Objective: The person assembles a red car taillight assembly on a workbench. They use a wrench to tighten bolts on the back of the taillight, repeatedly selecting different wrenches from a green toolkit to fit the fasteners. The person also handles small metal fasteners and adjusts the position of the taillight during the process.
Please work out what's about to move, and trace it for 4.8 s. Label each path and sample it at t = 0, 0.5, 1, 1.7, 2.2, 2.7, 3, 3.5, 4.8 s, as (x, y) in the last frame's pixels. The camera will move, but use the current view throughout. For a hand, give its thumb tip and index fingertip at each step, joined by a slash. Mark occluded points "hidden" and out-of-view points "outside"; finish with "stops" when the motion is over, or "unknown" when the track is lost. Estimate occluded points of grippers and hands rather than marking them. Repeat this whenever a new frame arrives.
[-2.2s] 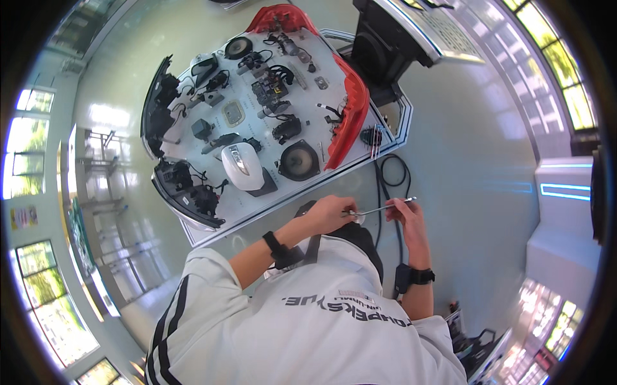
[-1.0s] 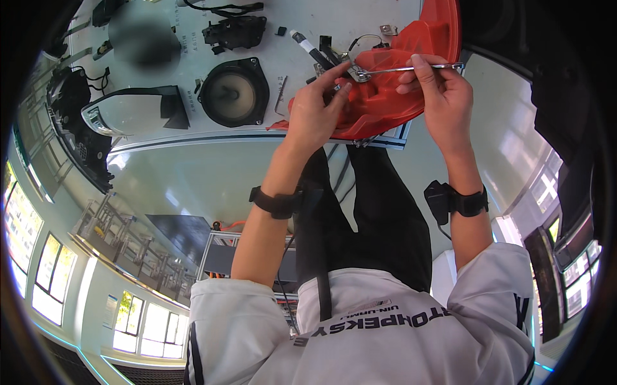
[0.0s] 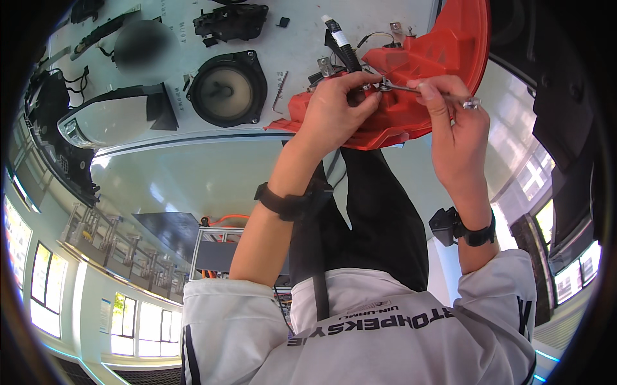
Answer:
silver combination wrench: (420, 91) (378, 79) (436, 75) (435, 79) (411, 104) (348, 101) (328, 118) (434, 70) (531, 72)
left hand: (377, 99)/(375, 81) (380, 110)/(387, 87) (378, 101)/(380, 85) (382, 103)/(380, 85) (384, 107)/(385, 86) (383, 116)/(386, 81) (381, 113)/(383, 80) (379, 105)/(377, 82) (280, 185)/(271, 149)
right hand: (420, 87)/(422, 91) (335, 99)/(340, 88) (455, 57)/(440, 59) (462, 65)/(449, 70) (416, 104)/(418, 94) (334, 114)/(338, 97) (332, 117)/(333, 104) (462, 50)/(452, 49) (506, 46)/(485, 23)

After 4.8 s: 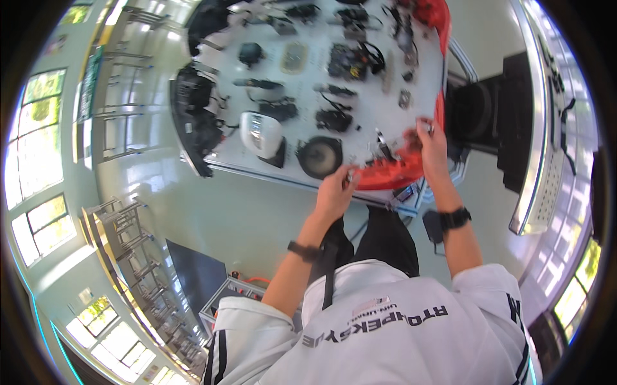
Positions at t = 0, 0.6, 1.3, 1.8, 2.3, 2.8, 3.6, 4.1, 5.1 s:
silver combination wrench: (430, 129) (215, 237) (123, 217) (99, 166) (89, 119) (88, 94) (93, 79) stops
left hand: (356, 179)/(354, 167) (219, 242)/(222, 234) (130, 228)/(133, 225) (100, 173)/(103, 171) (87, 126)/(90, 125) (86, 99)/(88, 100) (94, 84)/(94, 86) stops
right hand: (418, 125)/(415, 122) (216, 221)/(213, 215) (117, 207)/(124, 203) (100, 157)/(103, 155) (94, 111)/(97, 110) (93, 84)/(95, 84) (96, 73)/(97, 73) (95, 73)/(95, 73) (97, 74)/(101, 72)

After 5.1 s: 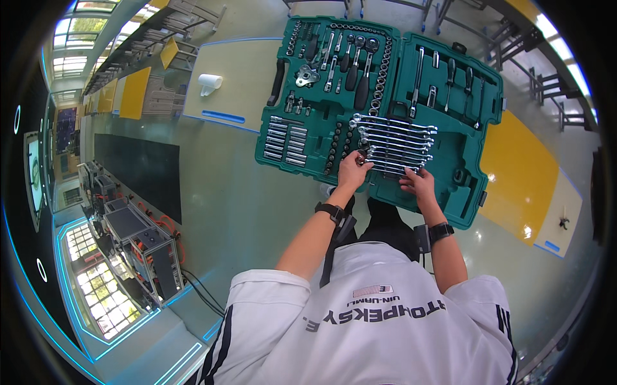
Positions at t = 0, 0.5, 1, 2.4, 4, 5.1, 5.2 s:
smaller silver combination wrench: (388, 168) hidden hidden (181, 332) (213, 365) (252, 360) (252, 362)
left hand: (372, 164)/(361, 161) (294, 210)/(300, 212) (246, 275)/(253, 272) (179, 335)/(180, 334) (226, 370)/(227, 369) (251, 362)/(252, 360) (251, 363)/(251, 361)
right hand: (407, 167)/(408, 168) (434, 136)/(441, 131) (236, 126)/(235, 122) (181, 329)/(182, 329) (215, 367)/(215, 365) (250, 373)/(252, 369) (254, 371)/(256, 367)

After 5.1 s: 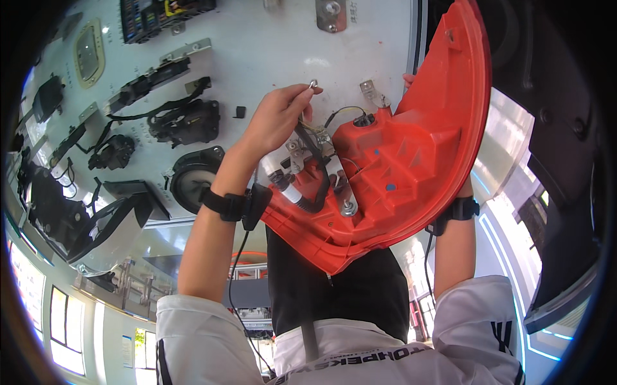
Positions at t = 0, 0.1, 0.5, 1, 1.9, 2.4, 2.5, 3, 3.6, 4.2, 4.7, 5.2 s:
smaller silver combination wrench: (307, 92) (327, 90) (356, 93) (367, 99) (358, 100) (358, 97) (358, 97) (358, 96) (367, 95) (366, 90) stops
left hand: (310, 92)/(318, 93) (328, 92)/(334, 95) (357, 95)/(360, 94) (371, 104)/(371, 94) (374, 103)/(376, 94) (375, 102)/(379, 95) (375, 101)/(377, 93) (373, 107)/(378, 94) (378, 103)/(382, 95) (383, 99)/(376, 94) (382, 102)/(376, 98) (386, 99)/(375, 98)
right hand: (456, 97)/(426, 86) (444, 73)/(414, 64) (439, 77)/(404, 74) (440, 82)/(406, 73) (489, 145)/(471, 110) stops

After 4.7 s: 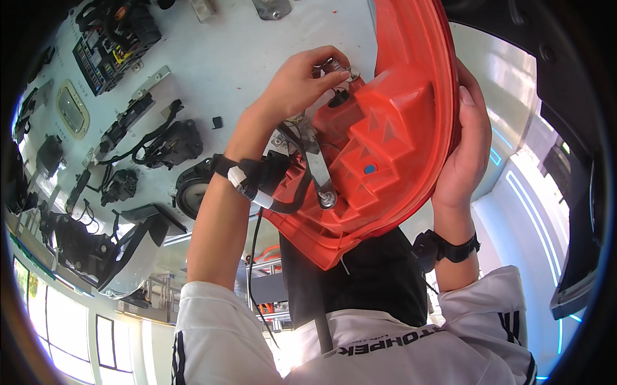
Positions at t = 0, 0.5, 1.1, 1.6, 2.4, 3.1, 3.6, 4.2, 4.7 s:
smaller silver combination wrench: (330, 67) (335, 66) (335, 57) (328, 57) (340, 56) (343, 57) (325, 60) (241, 71) (270, 78)
left hand: (350, 75)/(345, 72) (354, 70)/(344, 72) (348, 69)/(341, 67) (352, 69)/(340, 69) (350, 68)/(334, 67) (352, 66)/(336, 67) (333, 73)/(332, 67) (245, 73)/(254, 72) (313, 36)/(340, 54)

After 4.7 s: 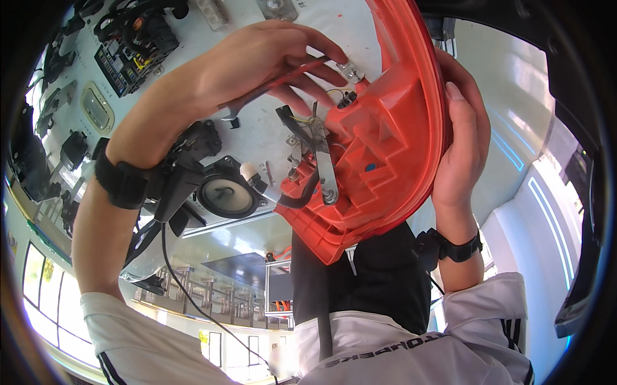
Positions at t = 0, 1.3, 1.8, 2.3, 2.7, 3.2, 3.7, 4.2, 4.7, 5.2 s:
smaller silver combination wrench: (275, 84) (319, 50) (328, 51) (346, 80) (336, 86) (311, 90) (314, 91) (315, 89) stops
left hand: (310, 43)/(340, 57) (354, 57)/(342, 66) (357, 63)/(347, 67) (351, 82)/(354, 75) (349, 84)/(355, 74) (341, 83)/(349, 76) (334, 77)/(347, 73) (333, 76)/(344, 69) stops
right hand: (455, 86)/(435, 53) (460, 90)/(436, 54) (460, 90)/(436, 54) (463, 90)/(437, 54) (460, 90)/(439, 55) (465, 94)/(441, 59) (469, 94)/(444, 59) (415, 64)/(394, 56) (403, 46)/(382, 52) (473, 61)/(443, 52)

